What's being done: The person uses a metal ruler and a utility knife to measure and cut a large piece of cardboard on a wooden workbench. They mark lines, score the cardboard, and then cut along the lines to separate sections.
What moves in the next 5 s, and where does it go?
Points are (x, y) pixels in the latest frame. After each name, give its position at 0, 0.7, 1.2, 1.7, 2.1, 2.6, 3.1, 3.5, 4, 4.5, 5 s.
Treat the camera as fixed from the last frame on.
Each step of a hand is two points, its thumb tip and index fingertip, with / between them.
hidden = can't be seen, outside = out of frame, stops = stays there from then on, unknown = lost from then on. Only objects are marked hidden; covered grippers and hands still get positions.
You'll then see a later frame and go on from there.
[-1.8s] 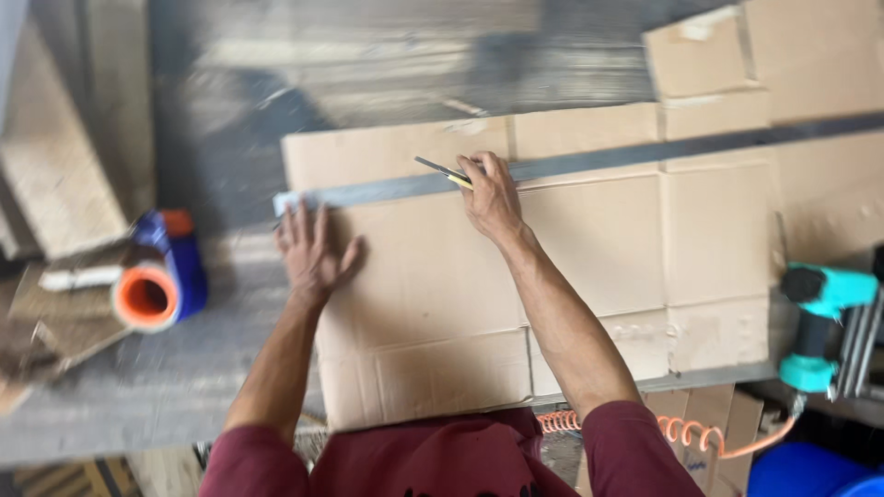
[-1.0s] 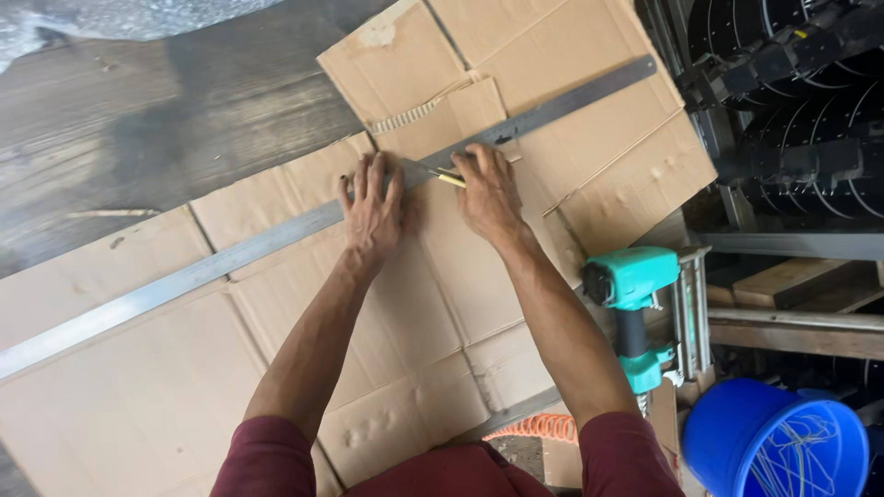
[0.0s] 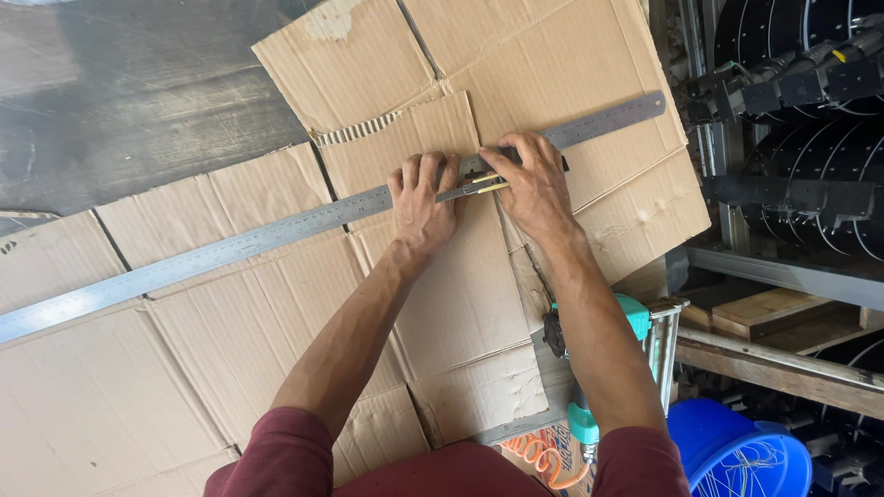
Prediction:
long metal ruler: (262, 240) (271, 242) (274, 242) (272, 243) (274, 245) (277, 244) (272, 241) (253, 254) (223, 267) (157, 287) (71, 312)
yellow utility knife: (493, 181) (498, 191) (497, 190) (499, 188) (501, 188) (504, 186) (501, 180) (404, 225) (166, 312) (2, 358) outside
left hand: (471, 183)/(456, 164) (469, 190)/(451, 176) (467, 191)/(447, 176) (467, 191)/(449, 177) (467, 192)/(450, 178) (468, 193)/(450, 180) (465, 196)/(450, 178) (354, 247)/(314, 215) (91, 335)/(29, 333) outside outside
right hand: (495, 174)/(484, 157) (498, 180)/(485, 166) (498, 181)/(485, 166) (500, 181)/(487, 165) (502, 183)/(486, 166) (507, 181)/(486, 165) (506, 179)/(485, 163) (394, 219)/(379, 198) (155, 328)/(151, 293) (4, 368)/outside outside

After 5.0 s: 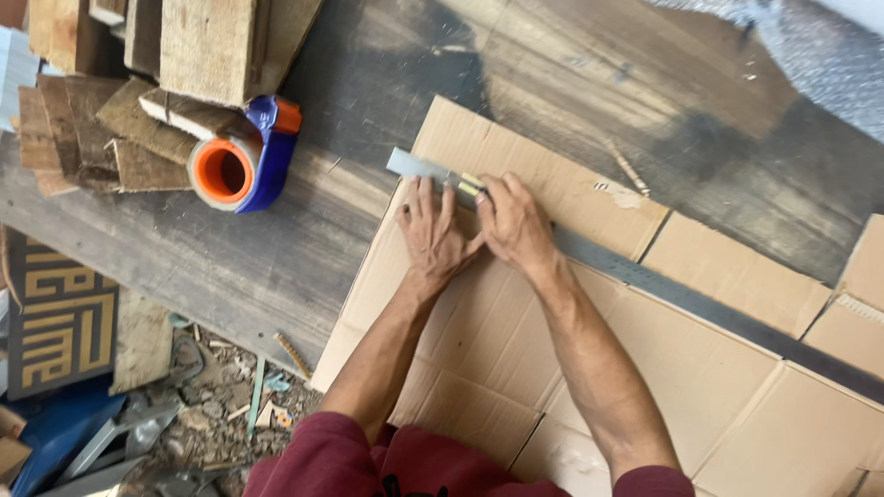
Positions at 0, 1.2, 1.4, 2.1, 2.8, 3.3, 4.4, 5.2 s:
long metal ruler: (725, 320) (724, 313) (723, 313) (733, 311) (749, 322) (749, 330) (749, 336) (757, 341)
yellow utility knife: (472, 186) (451, 175) (447, 171) (481, 188) (511, 204) (527, 213) (565, 231) (609, 257)
left hand: (488, 230)/(448, 188) (494, 231)/(447, 189) (493, 230)/(445, 190) (503, 226)/(449, 194) (519, 216)/(460, 197) (538, 237)/(478, 199) (578, 250)/(509, 217) (624, 280)/(556, 242)
right hand: (477, 198)/(477, 176) (465, 185)/(449, 170) (467, 181)/(451, 170) (504, 193)/(488, 189) (534, 214)/(521, 211) (546, 223)/(538, 225) (585, 243)/(573, 244) (628, 273)/(620, 265)

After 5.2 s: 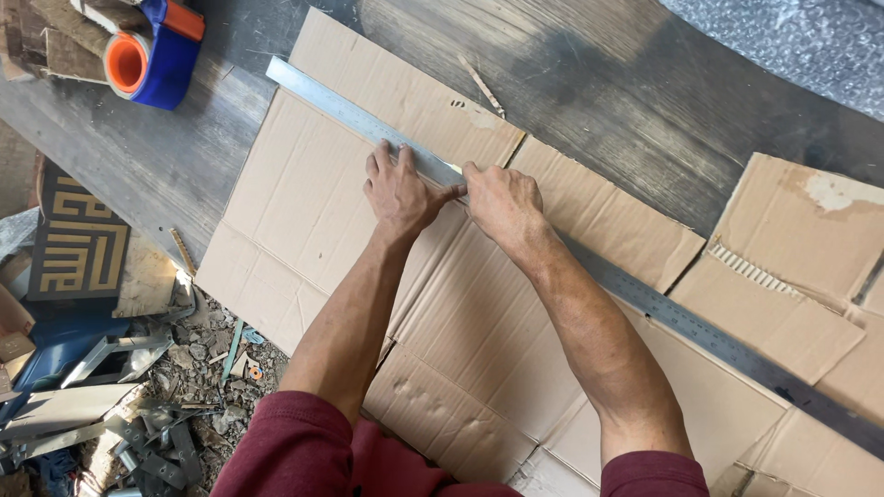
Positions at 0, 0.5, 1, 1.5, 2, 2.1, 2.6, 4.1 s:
yellow utility knife: (461, 171) (484, 183) (505, 199) (527, 212) (542, 221) (544, 222) (578, 248) (605, 263)
left hand: (469, 193)/(409, 150) (499, 204)/(442, 170) (504, 205)/(472, 198) (540, 245)/(483, 193) (534, 240)/(527, 225) (536, 246)/(528, 223) (565, 264)/(543, 236) (592, 333)/(579, 261)
right hand: (479, 189)/(477, 184) (502, 198)/(494, 192) (527, 213)/(520, 210) (547, 232)/(538, 222) (559, 237)/(547, 222) (563, 241)/(551, 225) (598, 267)/(583, 250) (622, 279)/(609, 264)

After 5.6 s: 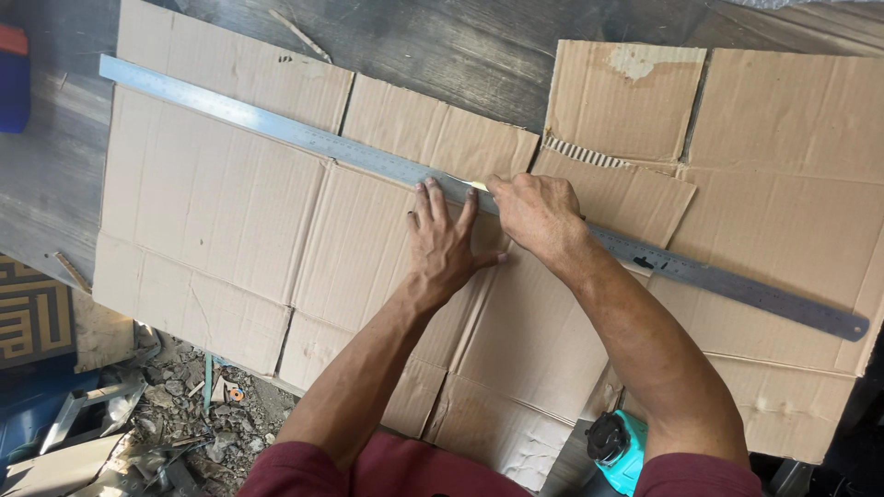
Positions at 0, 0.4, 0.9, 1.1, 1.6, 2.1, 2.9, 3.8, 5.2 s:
yellow utility knife: (483, 188) (518, 197) (524, 200) (526, 202) (549, 209) (551, 210) (589, 224) (638, 241) (679, 255)
left hand: (508, 261)/(471, 191) (515, 252)/(471, 189) (534, 232)/(476, 190) (542, 229)/(475, 193) (543, 224)/(475, 199) (559, 251)/(535, 217) (579, 250)/(536, 217) (577, 246)/(535, 219) (629, 311)/(612, 249)
right hand: (505, 198)/(497, 198) (542, 206)/(527, 206) (548, 212)/(538, 210) (549, 214)/(540, 213) (576, 223)/(563, 223) (578, 224)/(567, 222) (613, 240)/(598, 233) (662, 257)/(645, 245) (702, 272)/(683, 256)

